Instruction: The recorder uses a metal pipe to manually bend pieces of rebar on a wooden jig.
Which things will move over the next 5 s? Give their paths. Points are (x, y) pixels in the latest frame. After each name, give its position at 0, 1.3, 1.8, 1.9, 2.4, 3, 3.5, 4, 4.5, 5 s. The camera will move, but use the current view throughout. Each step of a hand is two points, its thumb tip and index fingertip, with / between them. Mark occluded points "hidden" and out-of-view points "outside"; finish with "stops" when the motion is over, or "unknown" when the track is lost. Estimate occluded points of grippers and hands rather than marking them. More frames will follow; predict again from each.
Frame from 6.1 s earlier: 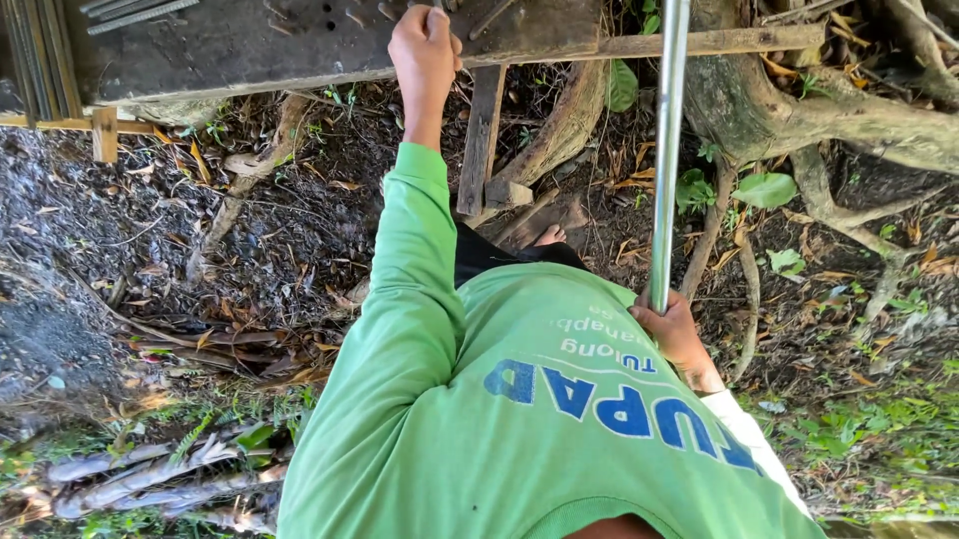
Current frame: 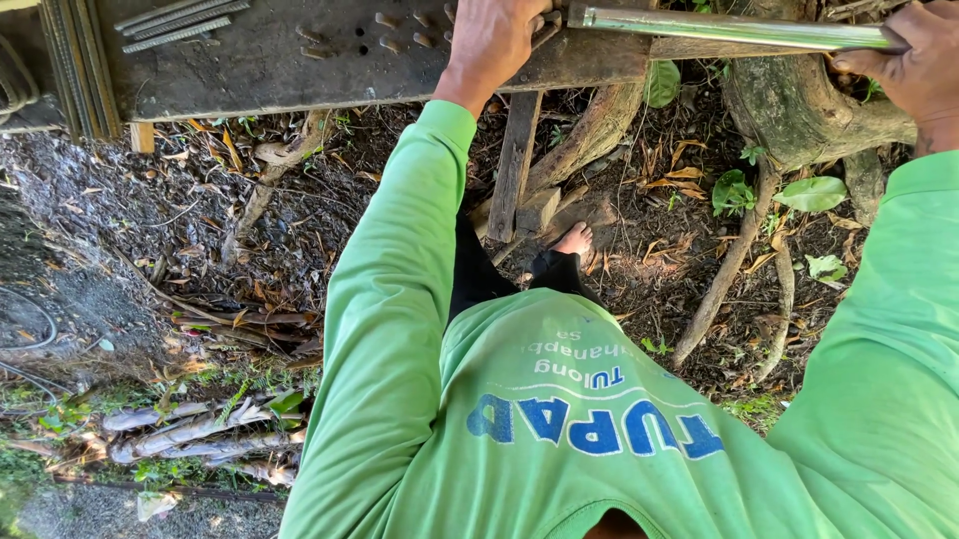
shiny metal pipe: (749, 30) hidden hidden hidden (749, 156) (766, 158) (738, 199) (663, 194) (659, 195) (655, 215)
short bent rebar piece: hidden hidden hidden hidden (563, 27) (513, 26) outside outside outside outside

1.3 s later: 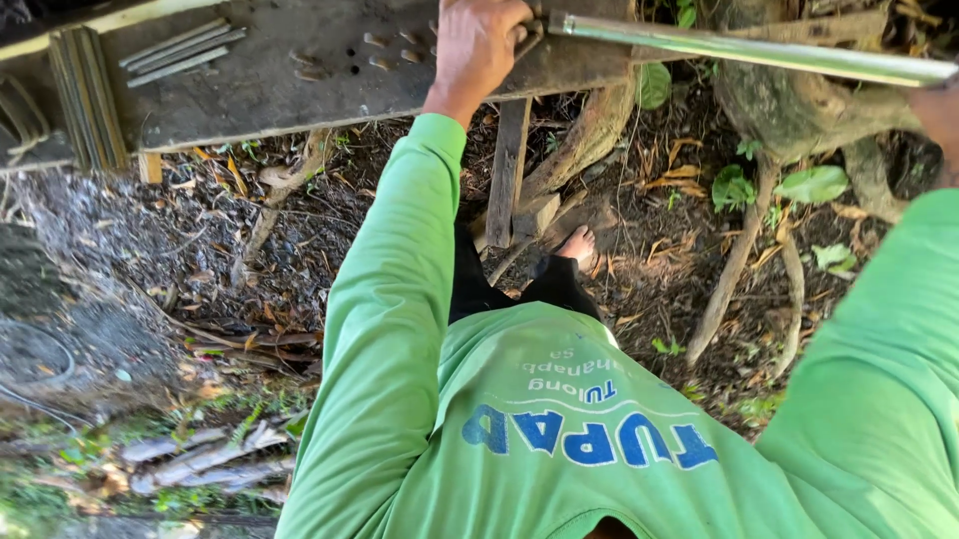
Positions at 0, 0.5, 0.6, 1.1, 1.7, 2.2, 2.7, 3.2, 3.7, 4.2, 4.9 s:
shiny metal pipe: hidden hidden hidden (749, 143) (766, 143) (737, 188) (659, 188) (655, 190) (653, 210) (619, 202) (620, 232)
short bent rebar piece: hidden hidden hidden (547, 33) (498, 37) (544, 6) outside outside outside (514, 3) (547, 21)

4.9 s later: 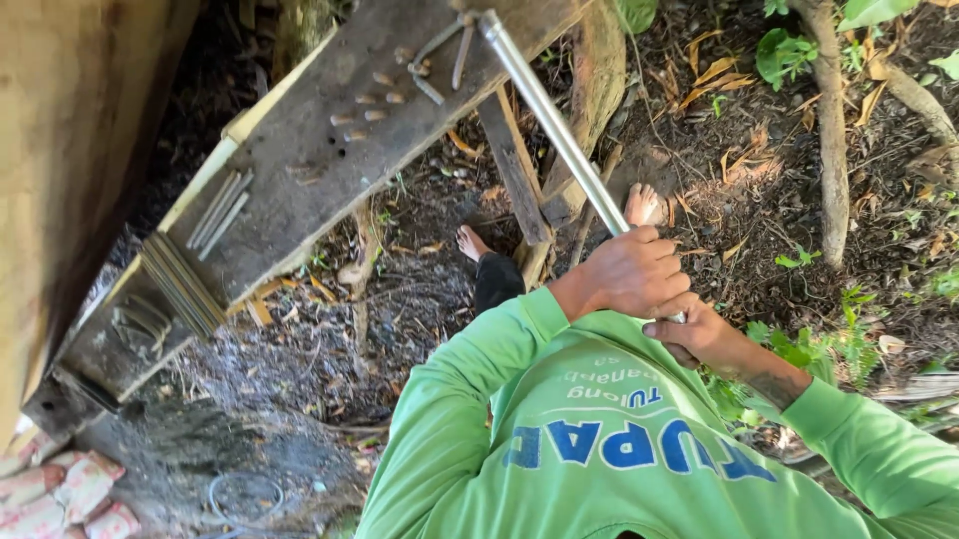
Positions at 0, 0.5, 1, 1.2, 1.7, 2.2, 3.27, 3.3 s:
shiny metal pipe: (578, 165) (602, 164) (598, 149) (605, 161) (596, 127) (488, 240) (500, 160) (501, 163)
short bent rebar piece: (435, 43) (469, 8) outside outside outside (435, 79) (427, 36) (428, 38)
left hand: (691, 295)/(657, 289) (691, 309)/(660, 303) (661, 329)/(639, 320) (650, 350)/(634, 337) (620, 343)/(616, 333) (517, 373)/(512, 345) (523, 266)/(509, 265) (524, 267)/(510, 266)
right hand: (647, 330)/(655, 345) (641, 333)/(651, 348) (624, 363)/(629, 371) (596, 375)/(595, 375) (573, 352)/(571, 341) (496, 211)/(481, 211) (469, 144)/(478, 135) (471, 145)/(480, 138)

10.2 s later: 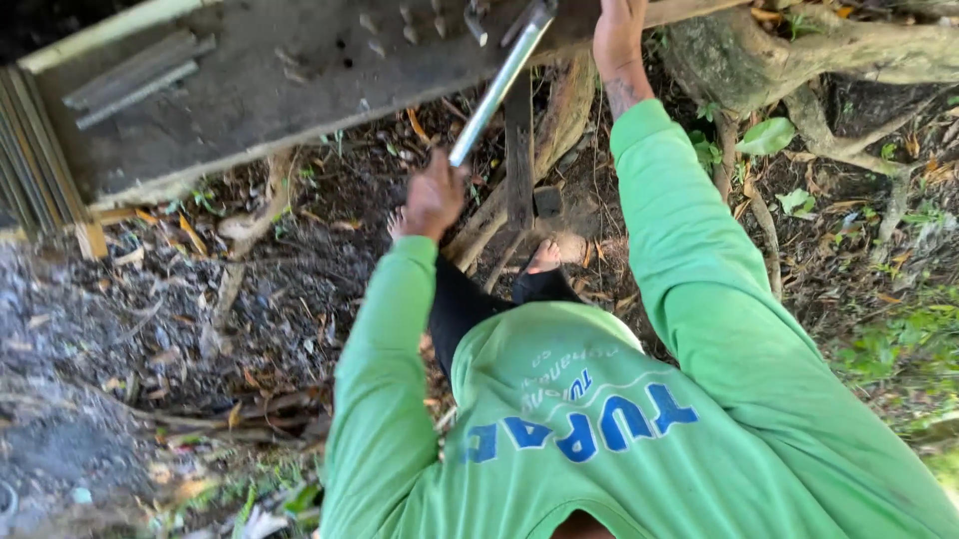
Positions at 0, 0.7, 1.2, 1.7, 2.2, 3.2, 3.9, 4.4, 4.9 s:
shiny metal pipe: (484, 114) (451, 188) (475, 137) (518, 117) (524, 130) (448, 152) (416, 292) (403, 325) (371, 333)
short bent rebar piece: hidden outside outside outside outside (451, 39) (397, 121) hidden hidden
left hand: (457, 168)/(443, 158) (439, 238)/(427, 239) (454, 184)/(439, 166) (512, 153)/(492, 151) (519, 156)/(498, 162) (488, 220)/(482, 235) (451, 328)/(448, 333) (438, 352)/(443, 357) (400, 351)/(416, 359)

